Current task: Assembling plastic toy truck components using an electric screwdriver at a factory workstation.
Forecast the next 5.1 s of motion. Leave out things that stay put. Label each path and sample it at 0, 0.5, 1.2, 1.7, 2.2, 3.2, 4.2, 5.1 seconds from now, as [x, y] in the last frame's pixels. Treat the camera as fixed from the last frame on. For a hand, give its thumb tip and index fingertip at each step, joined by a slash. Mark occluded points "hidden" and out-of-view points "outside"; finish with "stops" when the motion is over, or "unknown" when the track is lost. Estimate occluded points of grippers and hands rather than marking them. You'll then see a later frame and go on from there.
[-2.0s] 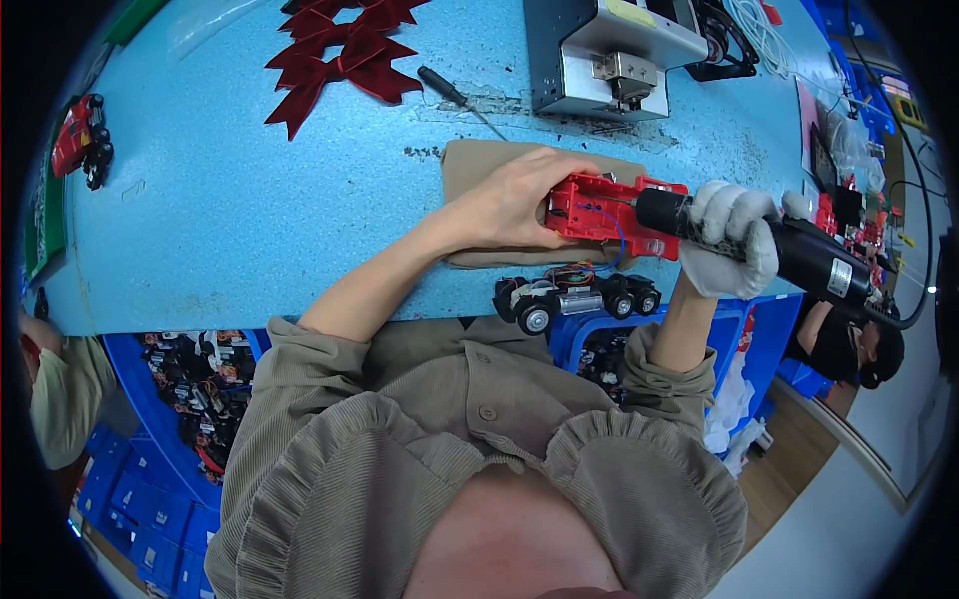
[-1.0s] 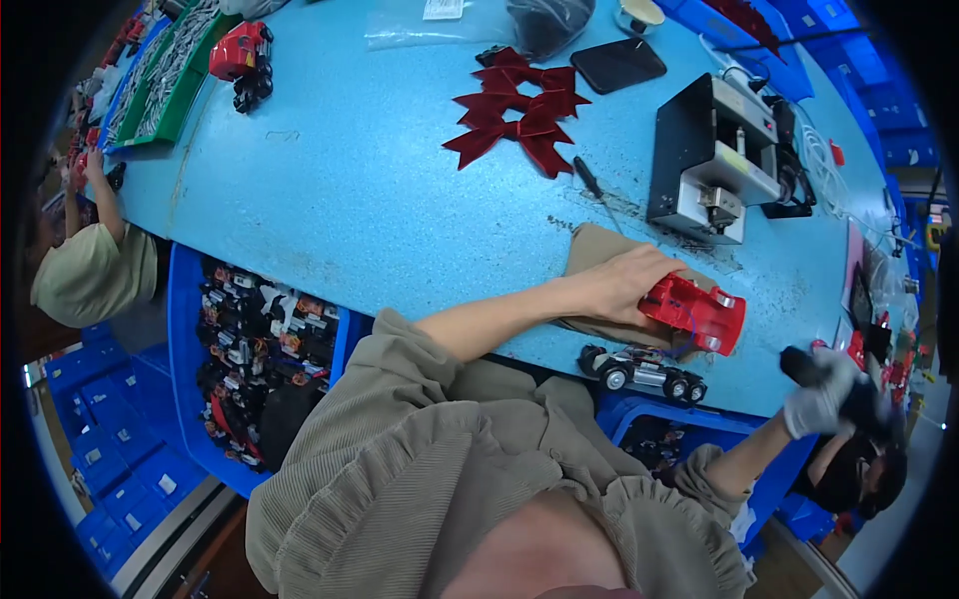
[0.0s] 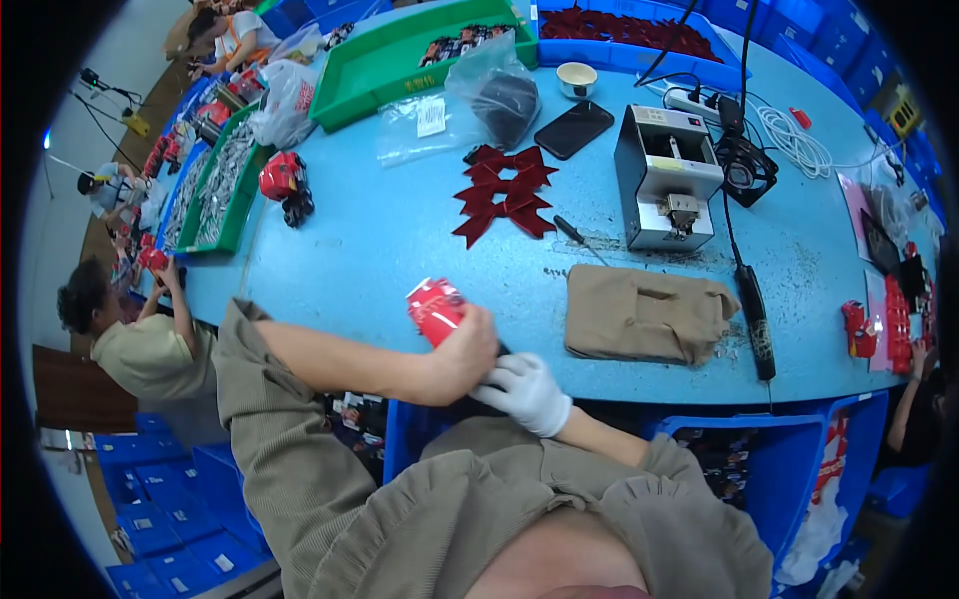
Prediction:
black electric screwdriver: [755, 322] [755, 322] [755, 322] [755, 322] [755, 322] [755, 322] [755, 322] [857, 296]
red toy truck cab: [439, 313] [321, 198] [319, 177] stops
black wheeled truck chassis: [487, 367] [345, 247] [317, 206] stops
red toy truck cab: [857, 329] [857, 329] [857, 319] [836, 316] [737, 307] [695, 305] stops
black wheeled truck chassis: hidden hidden hidden hidden hidden [763, 456] [675, 391] [666, 380]
left hand: [475, 359]/[481, 342] [338, 232]/[350, 215] [295, 273]/[304, 251] [453, 285]/[462, 263] [712, 343]/[724, 279] [617, 311]/[625, 256] [611, 283]/[611, 276] [655, 295]/[656, 292]
right hand: [492, 397]/[478, 389] [552, 384]/[546, 373] [858, 331]/[863, 321] [843, 317]/[845, 318] [806, 411]/[826, 398] [766, 459]/[775, 458] [716, 405]/[724, 383] [851, 266]/[860, 251]

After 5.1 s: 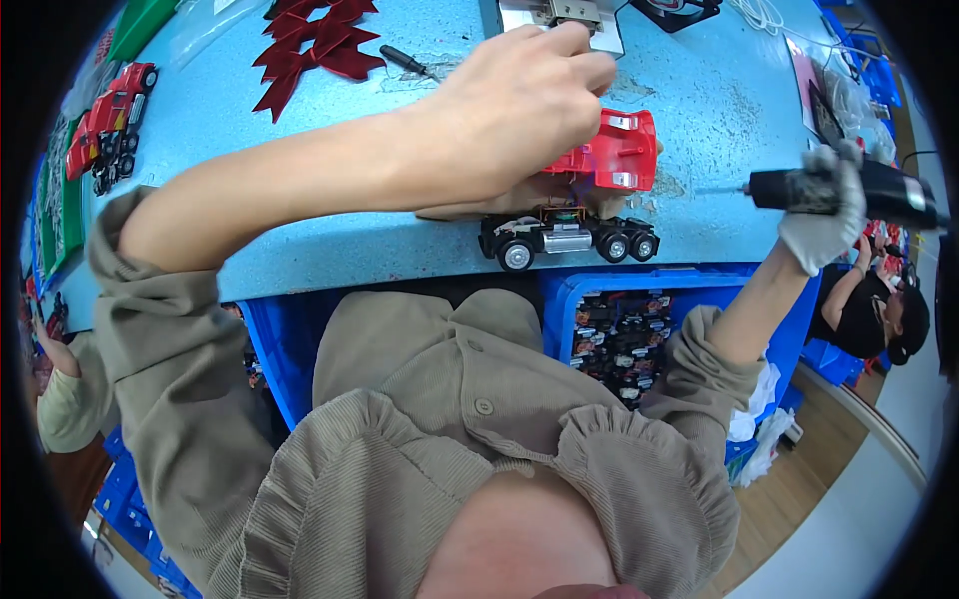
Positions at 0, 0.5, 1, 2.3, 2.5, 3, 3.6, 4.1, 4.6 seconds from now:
black electric screwdriver: [839, 192] outside [752, 84] [643, 161] [673, 122] [707, 16] [708, 7] [730, 172] [668, 116]
red toy truck cab: [607, 150] [610, 159] [609, 155] [572, 143] [572, 145] [569, 149] [573, 152] [569, 148] [555, 147]
left hand: [535, 137]/[535, 132] [552, 149]/[554, 142] [555, 146]/[557, 137] [529, 180]/[563, 104] [531, 184]/[553, 97] [528, 188]/[552, 104] [531, 189]/[553, 108] [541, 187]/[552, 110] [541, 188]/[551, 110]
right hand: [836, 152]/[845, 138] outside [757, 56]/[752, 67] [638, 151]/[649, 93] [715, 132]/[723, 75] [712, 0]/[688, 19] outside [760, 155]/[732, 174] [649, 99]/[662, 91]

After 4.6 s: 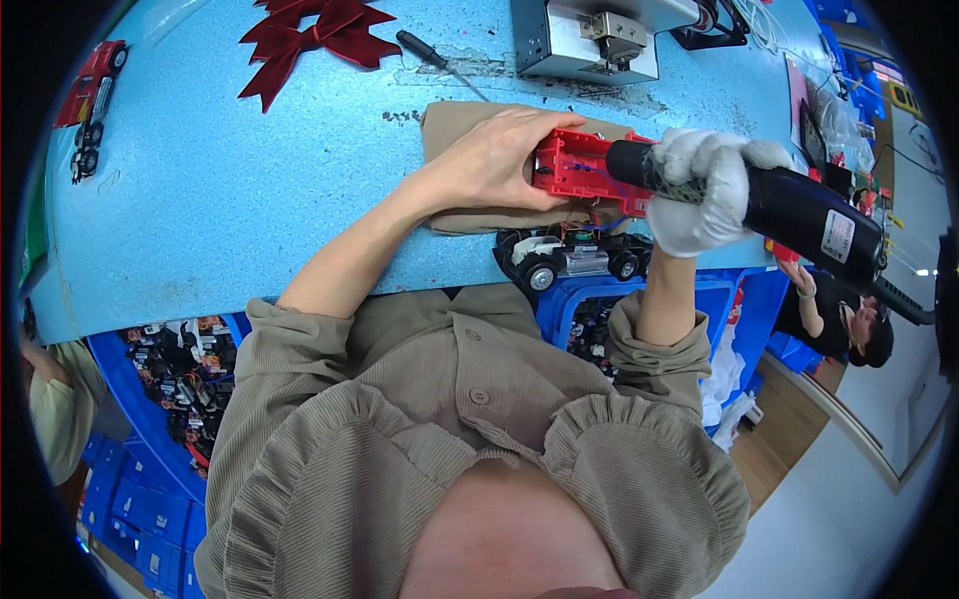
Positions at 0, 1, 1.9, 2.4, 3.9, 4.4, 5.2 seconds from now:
black electric screwdriver: [742, 195] [677, 181] [690, 182] stops
red toy truck cab: [593, 169] [613, 178] [110, 122] [93, 140] stops
black wheeled truck chassis: [572, 256] [572, 256] [151, 155] [112, 178] stops
red toy truck cab: hidden hidden [810, 270] [778, 222] [678, 179] [639, 185] [627, 176]
black wheeled truck chassis: hidden hidden hidden hidden hidden [585, 310] [689, 350]
left hand: [564, 201]/[582, 122] [567, 218]/[589, 149] [132, 136]/[151, 107] [95, 194]/[99, 160] [616, 196]/[652, 122] [570, 208]/[625, 124] [586, 287]/[619, 277]
right hand: [713, 156]/[729, 155] [685, 203]/[714, 195] [448, 273]/[447, 266] [771, 223]/[795, 231] [742, 268]/[749, 255] [580, 298]/[591, 303] [720, 396]/[721, 386]

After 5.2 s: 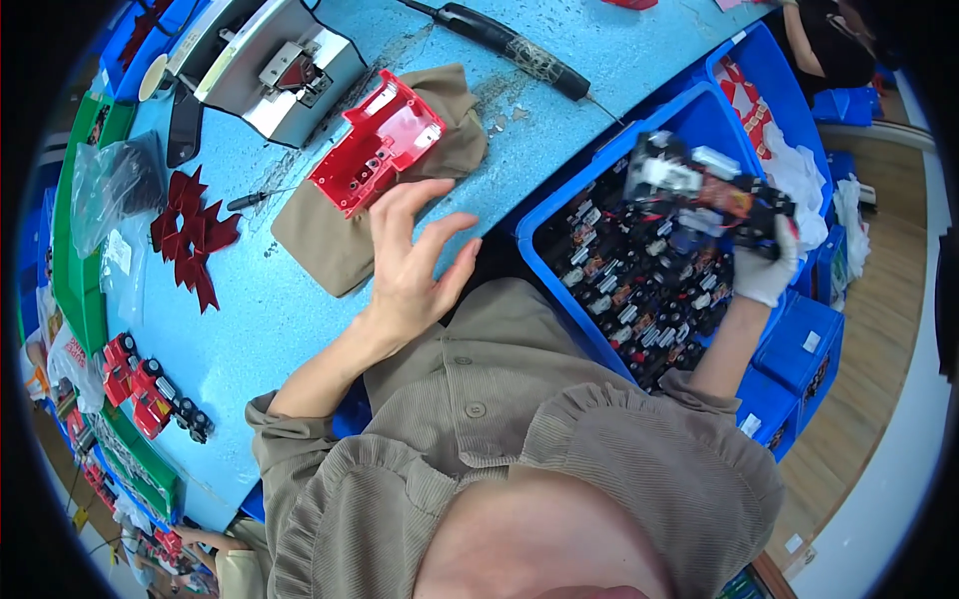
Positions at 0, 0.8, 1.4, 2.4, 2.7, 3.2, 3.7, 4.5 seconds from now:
black electric screwdriver: [514, 49] [514, 49] [514, 49] [514, 49] [514, 49] [521, 43] outside outside
red toy truck cab: [378, 145] [378, 145] [378, 145] [378, 145] [378, 145] [378, 145] [417, 127] [407, 123]
black wheeled truck chassis: [707, 190] outside [505, 53] [452, 265] [446, 227] stops
black wheeled truck chassis: hidden [537, 117] hidden [425, 62] stops
left hand: [468, 244]/[467, 215] [515, 19]/[511, 6] [470, 12]/[462, 12] [269, 232]/[268, 216] [276, 189]/[277, 177] [347, 166]/[353, 151] [380, 158]/[384, 160] [386, 176]/[381, 161]
right hand: [777, 215]/[773, 201] [596, 89]/[572, 52] [563, 76]/[562, 52] [503, 216]/[473, 263] [548, 218]/[529, 240] [519, 38]/[524, 16] outside [200, 9]/[213, 13]

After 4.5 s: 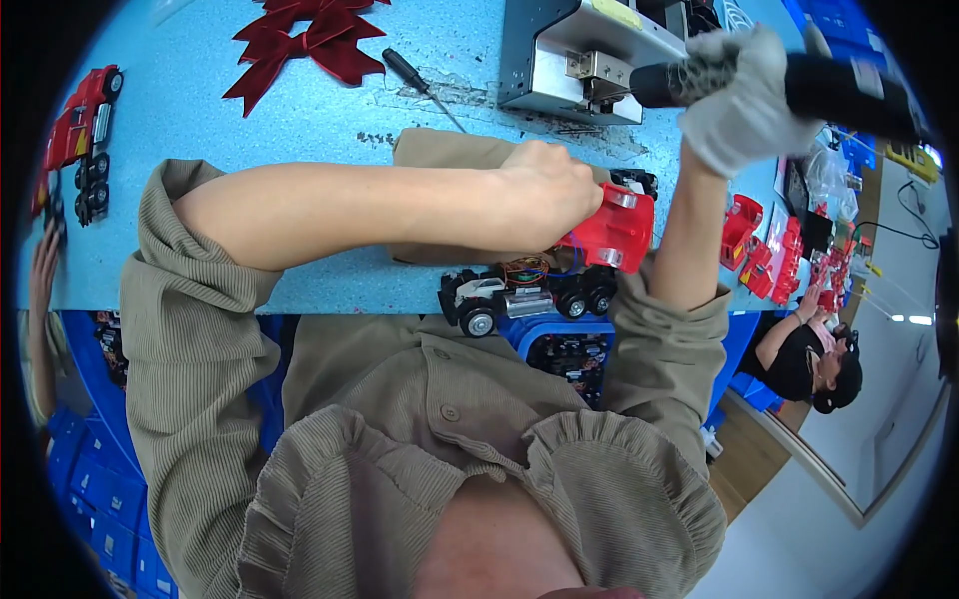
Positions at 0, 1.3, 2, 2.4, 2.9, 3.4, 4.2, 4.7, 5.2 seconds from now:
black electric screwdriver: [764, 84] [760, 189] [715, 331] [696, 309] [665, 329] [799, 221] [730, 252] [710, 261] [784, 340]
red toy truck cab: [607, 225] [604, 231] [603, 223] [599, 216] [597, 212] [574, 224] [565, 222] [549, 214] [584, 218]
left hand: [541, 222]/[548, 206] [565, 222]/[570, 210] [548, 208]/[552, 196] [554, 207]/[559, 195] [553, 212]/[561, 199] [529, 241]/[562, 171] [528, 238]/[561, 174] [532, 237]/[558, 172] [533, 228]/[551, 159]
right hand: [735, 23]/[717, 26] [755, 150]/[734, 165] [743, 316]/[718, 311] [709, 279]/[681, 281] [655, 279]/[708, 270] [804, 177]/[776, 185] [748, 235]/[783, 196] [635, 202]/[692, 194] [737, 213]/[782, 200]

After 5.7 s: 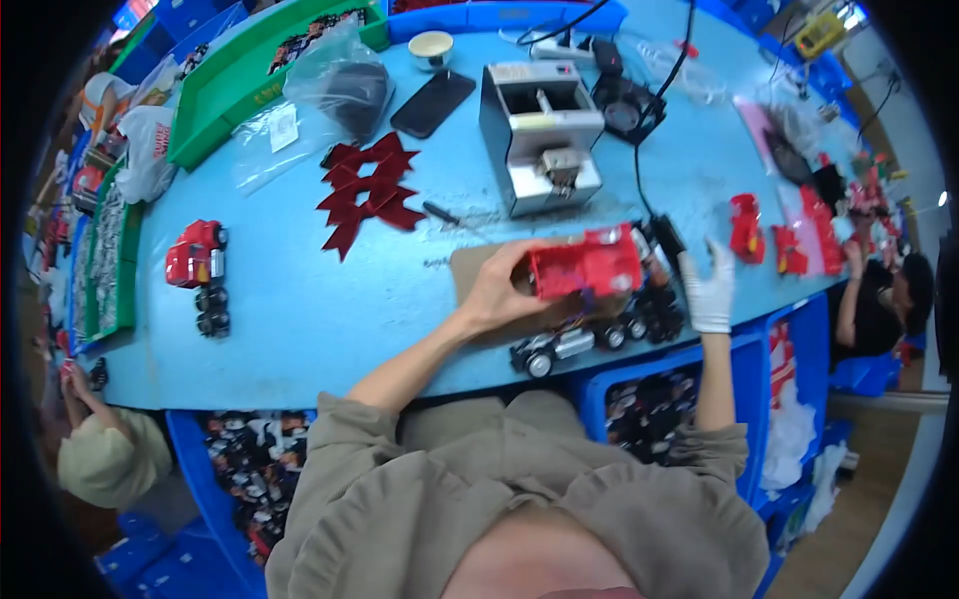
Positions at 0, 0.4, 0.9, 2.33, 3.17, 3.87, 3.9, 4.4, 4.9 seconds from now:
black electric screwdriver: [674, 258] [714, 285] stops
red toy truck cab: [584, 267] [486, 322] [293, 302] [169, 276] stops
black wheeled truck chassis: [577, 341] [535, 360] [345, 351] [197, 309] stops
red toy truck cab: [746, 228] [746, 228] [746, 228] [642, 224] [577, 253] [585, 260] stops
black wheeled truck chassis: hidden hidden hidden hidden hidden [699, 419] [699, 412] [696, 285] [570, 388]
left hand: [557, 303]/[554, 246] [438, 337]/[478, 277] [325, 331]/[338, 309] [601, 303]/[609, 236] [565, 287]/[560, 238] [617, 395]/[650, 356] [622, 409]/[656, 367] [581, 381]/[582, 354] [441, 306]/[454, 294]
right hand: [687, 260]/[707, 242] [598, 373]/[609, 356] [384, 417]/[368, 413] [715, 229]/[720, 214] [608, 368]/[619, 391] [711, 430]/[688, 408] [718, 429]/[692, 402] [637, 331]/[715, 310] [598, 365]/[562, 374]

